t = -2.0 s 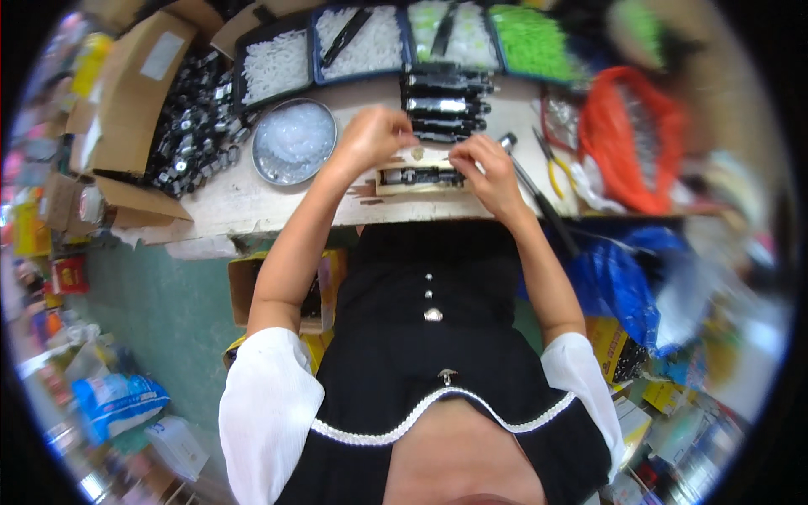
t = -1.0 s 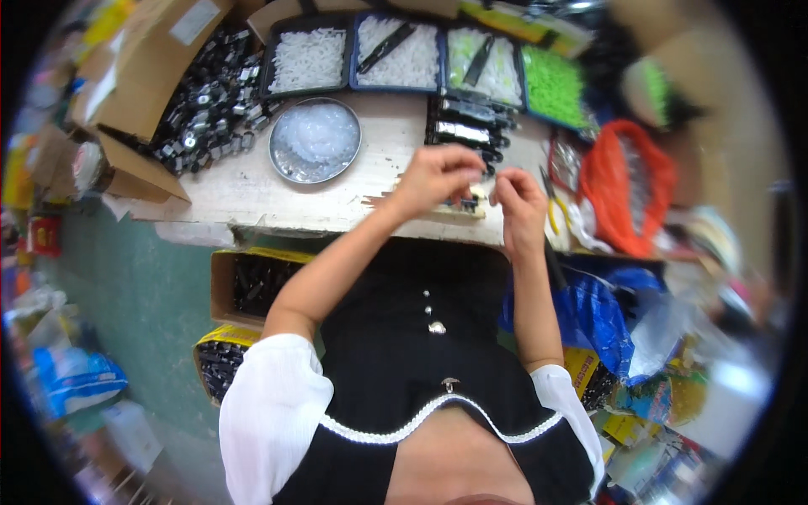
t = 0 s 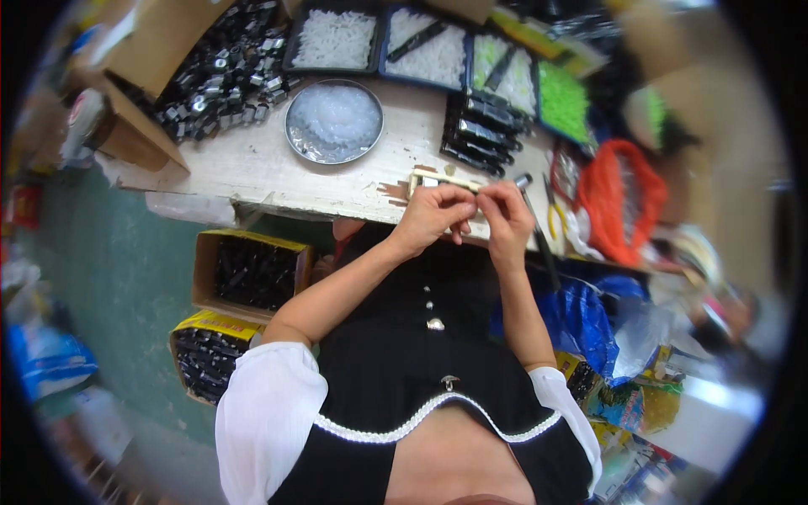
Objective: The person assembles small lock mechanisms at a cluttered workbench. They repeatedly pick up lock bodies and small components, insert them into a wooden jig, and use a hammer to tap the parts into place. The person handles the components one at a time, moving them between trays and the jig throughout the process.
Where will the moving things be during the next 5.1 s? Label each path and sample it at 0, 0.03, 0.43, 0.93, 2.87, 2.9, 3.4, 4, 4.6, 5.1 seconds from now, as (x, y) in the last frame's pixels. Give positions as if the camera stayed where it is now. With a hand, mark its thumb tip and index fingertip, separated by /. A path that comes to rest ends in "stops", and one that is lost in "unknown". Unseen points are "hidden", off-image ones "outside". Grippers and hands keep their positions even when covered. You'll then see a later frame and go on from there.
left hand: (473, 207)/(478, 204) (473, 208)/(479, 205) (470, 213)/(476, 210) (467, 217)/(472, 209) (434, 199)/(437, 178) (435, 199)/(439, 178) (436, 195)/(441, 179) (465, 188)/(467, 176) (531, 102)/(534, 101) (564, 90)/(565, 87)
right hand: (481, 198)/(484, 194) (481, 199)/(484, 194) (475, 203)/(479, 197) (476, 204)/(482, 198) (450, 194)/(453, 188) (450, 194)/(452, 188) (455, 193)/(453, 187) (507, 195)/(504, 190) (561, 184)/(559, 180) (563, 177)/(558, 173)

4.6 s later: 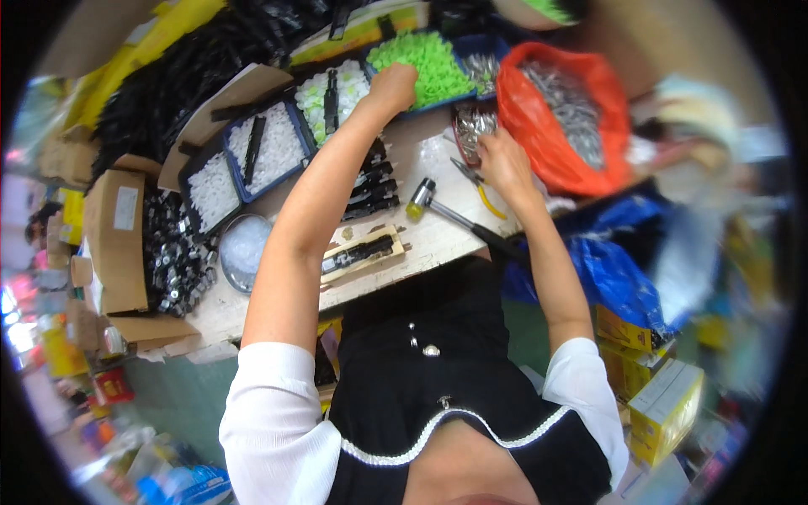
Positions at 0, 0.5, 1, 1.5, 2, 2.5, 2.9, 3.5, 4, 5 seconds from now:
small green plastic part: hidden hidden (365, 219) (354, 256) (353, 257) (344, 256) (357, 252) stops
left hand: (402, 93)/(405, 88) (401, 64)/(404, 57) (362, 217)/(366, 206) (353, 258)/(351, 244) (355, 261)/(350, 251) (349, 259)/(343, 251) (348, 258)/(344, 252) (356, 256)/(353, 253) (363, 251)/(360, 244) (232, 184)/(231, 174)
right hand: (485, 150)/(481, 145) (486, 138)/(481, 136) (433, 170)/(431, 169) (365, 232)/(362, 233) (359, 244)/(357, 245) (359, 254)/(355, 247) (368, 247)/(367, 242) (368, 247)/(362, 244) (462, 158)/(462, 151) (584, 112)/(583, 99)

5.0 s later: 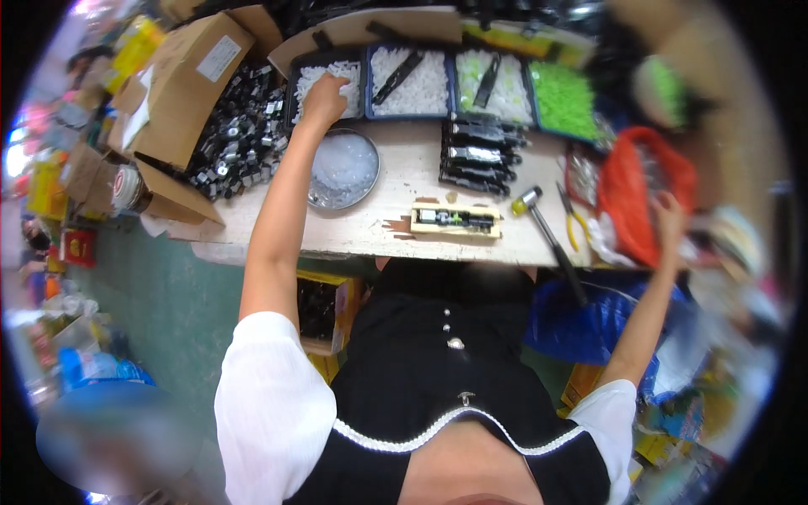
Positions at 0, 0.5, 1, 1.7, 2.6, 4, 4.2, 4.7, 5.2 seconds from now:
grey metal lever: hidden hidden hidden hidden (518, 224) (447, 218) (449, 218) (464, 224) (479, 220)
small white plastic pin: hidden hidden hidden (318, 88) hidden (418, 215) (423, 214) (444, 222) hidden
left hand: (345, 97)/(348, 87) (350, 97)/(354, 92) (339, 64)/(337, 59) (319, 90)/(319, 90) (340, 183)/(344, 180) (415, 219)/(416, 210) (420, 218)/(421, 210) (441, 225)/(447, 216) (452, 221)/(454, 205)
right hand: (657, 203)/(660, 194) (660, 200)/(662, 192) (679, 210)/(680, 205) (671, 210)/(674, 197) (524, 231)/(523, 213) (457, 228)/(453, 212) (459, 227)/(455, 212) (482, 226)/(472, 218) (500, 222)/(497, 222)

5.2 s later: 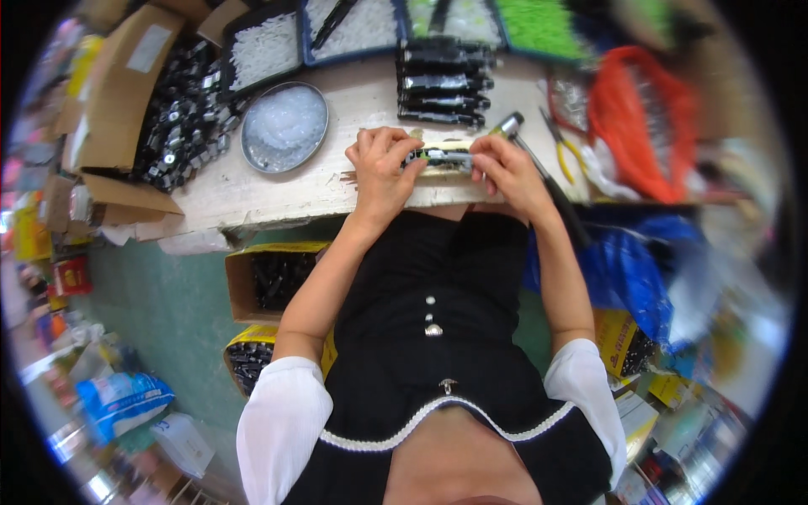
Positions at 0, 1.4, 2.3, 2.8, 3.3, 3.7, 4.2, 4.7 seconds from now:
hammer with yellow tip and black handle: (540, 170) (540, 170) (540, 170) (540, 170) (542, 171) (529, 180) (512, 185) (514, 180)
long black lock cover: (439, 14) (439, 14) (430, 148) (413, 155) (429, 156) stops
left hand: (420, 162)/(419, 144) (419, 168)/(420, 164) (400, 173)/(380, 137) (395, 172)/(388, 134) (402, 168)/(423, 147) (385, 164)/(422, 153) (386, 163)/(426, 154) (386, 158)/(415, 134)
right hand: (476, 157)/(472, 157) (474, 19)/(467, 12) (434, 159)/(424, 137) (412, 168)/(399, 145) (528, 156)/(531, 140) (506, 164)/(506, 150) (483, 170)/(494, 170) (481, 158)/(493, 161)

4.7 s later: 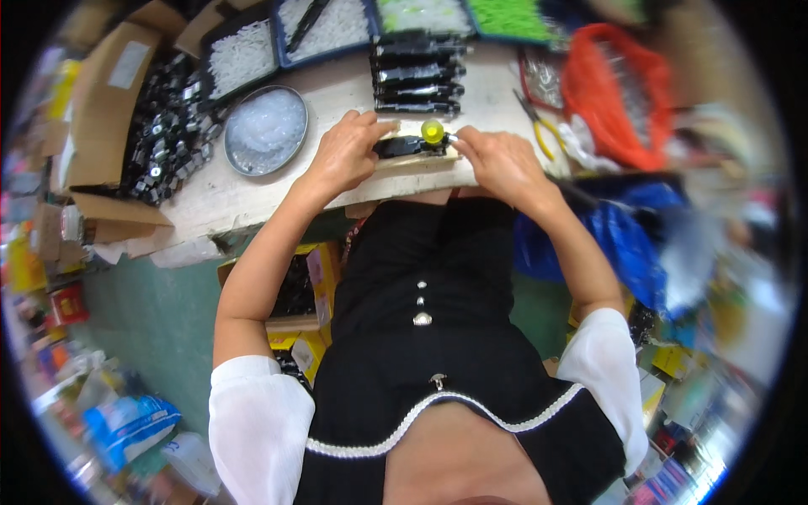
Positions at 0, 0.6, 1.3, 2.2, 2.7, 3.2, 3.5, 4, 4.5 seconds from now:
hammer with yellow tip and black handle: (494, 159) (452, 139) (498, 148) (522, 146) stops
black lock body: (412, 149) (412, 149) (408, 146) (417, 51) hidden hidden hidden hidden hidden
long black lock cover: (412, 145) (412, 145) (409, 143) (417, 48) hidden hidden hidden hidden hidden
long black lock shell: (307, 23) (307, 23) (307, 23) (307, 23) (307, 23) (333, 10) (345, 30) (407, 141) (392, 148)
small black and silver lock block: hidden hidden hidden hidden hidden hidden (198, 172) (210, 189) (346, 146)
left hand: (366, 151)/(393, 124) (369, 161)/(353, 115) (384, 159)/(393, 121) (336, 70)/(334, 60) (204, 165)/(193, 155) (210, 163)/(190, 157) (211, 168)/(196, 164) (204, 187)/(202, 181) (347, 153)/(343, 137)
right hand: (460, 141)/(472, 143) (399, 126)/(410, 124) (465, 127)/(463, 111) (519, 93)/(519, 77) (343, 26)/(329, 19) outside (351, 39)/(344, 21) (412, 158)/(395, 143) (397, 150)/(390, 139)

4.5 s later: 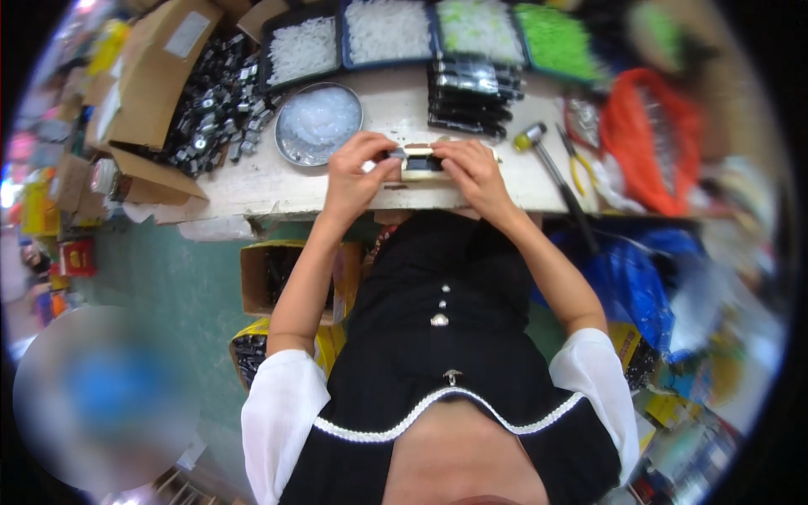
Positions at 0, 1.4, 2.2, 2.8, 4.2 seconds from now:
long black lock shell: (439, 163) (462, 162) stops
small black and silver lock block: (395, 154) (414, 164) (414, 164) hidden hidden
small white plastic part: hidden (386, 47) (422, 102) (457, 167) (442, 165)
left hand: (395, 161)/(394, 145) (394, 54)/(386, 48) (379, 18)/(386, 19) (454, 175)/(460, 160) (440, 171)/(445, 159)
right hand: (443, 166)/(437, 154) (579, 128)/(578, 125) (586, 128)/(584, 122) (486, 154)/(483, 150) (455, 172)/(457, 167)

